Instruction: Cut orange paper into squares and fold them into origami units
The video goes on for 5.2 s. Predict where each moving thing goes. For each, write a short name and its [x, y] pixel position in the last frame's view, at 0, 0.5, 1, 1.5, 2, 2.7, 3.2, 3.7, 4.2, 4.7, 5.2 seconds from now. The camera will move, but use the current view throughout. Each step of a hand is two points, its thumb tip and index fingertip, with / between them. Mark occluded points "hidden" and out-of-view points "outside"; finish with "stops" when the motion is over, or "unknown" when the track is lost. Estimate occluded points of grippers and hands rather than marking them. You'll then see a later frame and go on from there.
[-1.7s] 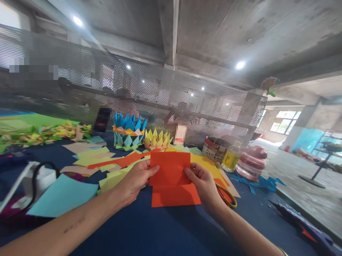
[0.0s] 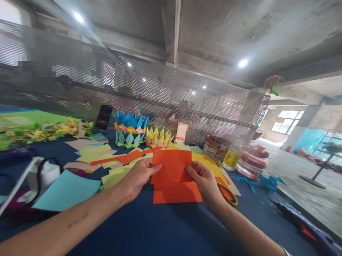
small orange paper sheet: [172, 167] [172, 167] [172, 167] [173, 168] [174, 168] [175, 169] [174, 169] [176, 168] [172, 177] [172, 175] [168, 168]
left hand: [170, 165]/[167, 165] [171, 165]/[170, 164] [172, 168]/[169, 164] [173, 167]/[167, 168] [175, 168]/[169, 166] [175, 171]/[172, 167] [173, 165]/[170, 166] [175, 166]/[173, 166] [174, 175]/[174, 170] [175, 179]/[174, 169] [174, 173]/[169, 170]
right hand: [186, 165]/[184, 164] [186, 165]/[183, 164] [186, 165]/[184, 164] [182, 169]/[179, 165] [179, 171]/[176, 173] [177, 173]/[179, 180] [177, 171]/[179, 181] [179, 171]/[180, 178] [177, 179]/[180, 185] [176, 177]/[178, 183] [212, 173]/[212, 175]

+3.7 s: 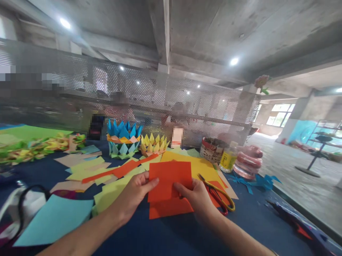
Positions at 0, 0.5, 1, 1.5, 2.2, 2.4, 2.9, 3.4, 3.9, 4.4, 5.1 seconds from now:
small orange paper sheet: [170, 181] [166, 190] [166, 188] [161, 181] [152, 167] [149, 165] [152, 167] [164, 179] [167, 182] [162, 214] [163, 209]
scissors with red and yellow handles: [216, 194] [216, 194] [216, 194] [219, 199] [195, 185] [193, 194] [192, 193] [193, 195] [194, 195] [191, 201] [192, 199]
left hand: [168, 180]/[167, 178] [168, 189]/[168, 182] [169, 192]/[169, 180] [168, 186]/[164, 183] [159, 170]/[156, 166] [157, 167]/[153, 161] [159, 170]/[157, 170] [171, 184]/[169, 173] [171, 186]/[169, 180] [170, 205]/[172, 199] [173, 201]/[175, 190]
right hand: [173, 183]/[175, 189] [172, 192]/[175, 197] [171, 190]/[173, 195] [208, 179]/[208, 182] [189, 187]/[187, 178] [180, 193]/[184, 190] [182, 186]/[186, 183] [176, 195]/[186, 187] [180, 191]/[186, 182] [178, 217]/[184, 194] [178, 206]/[184, 189]

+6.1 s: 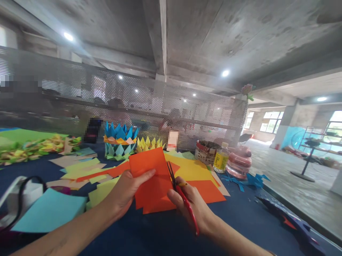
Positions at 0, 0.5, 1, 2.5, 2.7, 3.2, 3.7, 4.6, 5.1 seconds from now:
small orange paper sheet: [151, 177] [143, 166] [147, 170] [148, 173] [148, 173] [148, 173] [153, 181] [155, 182] [147, 170]
scissors with red and yellow handles: [179, 191] [178, 192] [177, 191] [178, 192] [178, 192] [179, 192] [186, 182] [187, 182] [180, 189]
left hand: [159, 168]/[159, 166] [152, 158]/[149, 156] [156, 163]/[154, 161] [157, 164]/[156, 162] [157, 164]/[156, 162] [157, 164]/[156, 163] [161, 172]/[162, 170] [164, 179]/[163, 174] [159, 168]/[156, 164]
right hand: [166, 192]/[176, 196] [165, 193]/[176, 198] [165, 193]/[177, 200] [163, 195]/[176, 196] [163, 196]/[178, 197] [165, 193]/[180, 199] [170, 184]/[180, 175] [174, 180]/[180, 177] [168, 186]/[180, 200]

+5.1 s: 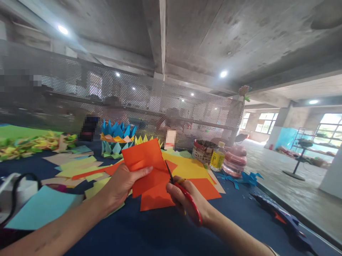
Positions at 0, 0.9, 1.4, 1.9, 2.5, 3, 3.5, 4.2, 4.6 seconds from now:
small orange paper sheet: [145, 167] [148, 171] [148, 171] [150, 173] [152, 177] [152, 178] [154, 181] stops
left hand: [157, 166]/[154, 162] [159, 169]/[156, 166] [159, 169]/[157, 166] [160, 171]/[160, 166] [162, 174]/[163, 168] [163, 177]/[164, 170] [165, 180]/[168, 172] stops
right hand: [166, 183]/[177, 197] [166, 184]/[177, 198] [164, 186]/[175, 197] [162, 190]/[176, 197] [166, 186]/[178, 197] [168, 186]/[177, 199] [166, 187]/[176, 197] [170, 185]/[179, 200] unknown

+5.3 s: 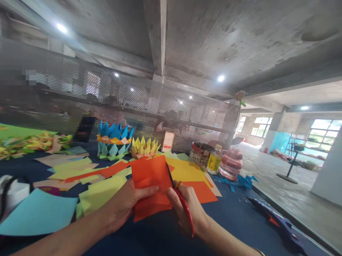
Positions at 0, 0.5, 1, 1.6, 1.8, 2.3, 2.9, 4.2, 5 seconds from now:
small orange paper sheet: [153, 187] [155, 191] [155, 192] [155, 192] [155, 192] [156, 196] [156, 196] [157, 198] [157, 200]
scissors with red and yellow handles: [177, 191] [178, 190] [178, 189] [179, 190] [178, 189] [179, 188] [179, 188] [180, 188] [191, 178]
left hand: [163, 186]/[166, 177] [165, 189]/[168, 179] [165, 190]/[168, 180] [165, 191]/[167, 181] [165, 190]/[167, 179] [166, 195]/[169, 184] [165, 194]/[168, 184] [167, 199]/[172, 189] [167, 203]/[170, 190]
right hand: [165, 187]/[178, 203] [166, 185]/[177, 200] [166, 183]/[178, 200] [169, 183]/[177, 201] [168, 183]/[177, 201] [169, 182]/[179, 199] [169, 185]/[175, 194] [168, 185]/[176, 194] [177, 171]/[179, 178]

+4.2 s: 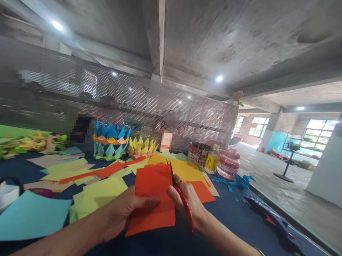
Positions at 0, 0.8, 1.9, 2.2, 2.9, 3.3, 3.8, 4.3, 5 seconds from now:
small orange paper sheet: [153, 199] [153, 201] [156, 191] [155, 191] [154, 180] [143, 162] [147, 166] stops
scissors with red and yellow handles: [177, 188] [188, 178] [183, 182] [181, 183] [176, 186] [173, 187] [170, 190] stops
left hand: [163, 200]/[168, 190] [163, 204]/[167, 190] [159, 182]/[154, 192] [158, 184]/[152, 191] [157, 179]/[156, 186] [147, 162]/[146, 165] [152, 166]/[151, 168] [152, 167]/[152, 170] [152, 168]/[151, 172]
right hand: [165, 185]/[173, 195] [174, 171]/[177, 178] [165, 181]/[168, 180] [162, 187]/[166, 185] unknown

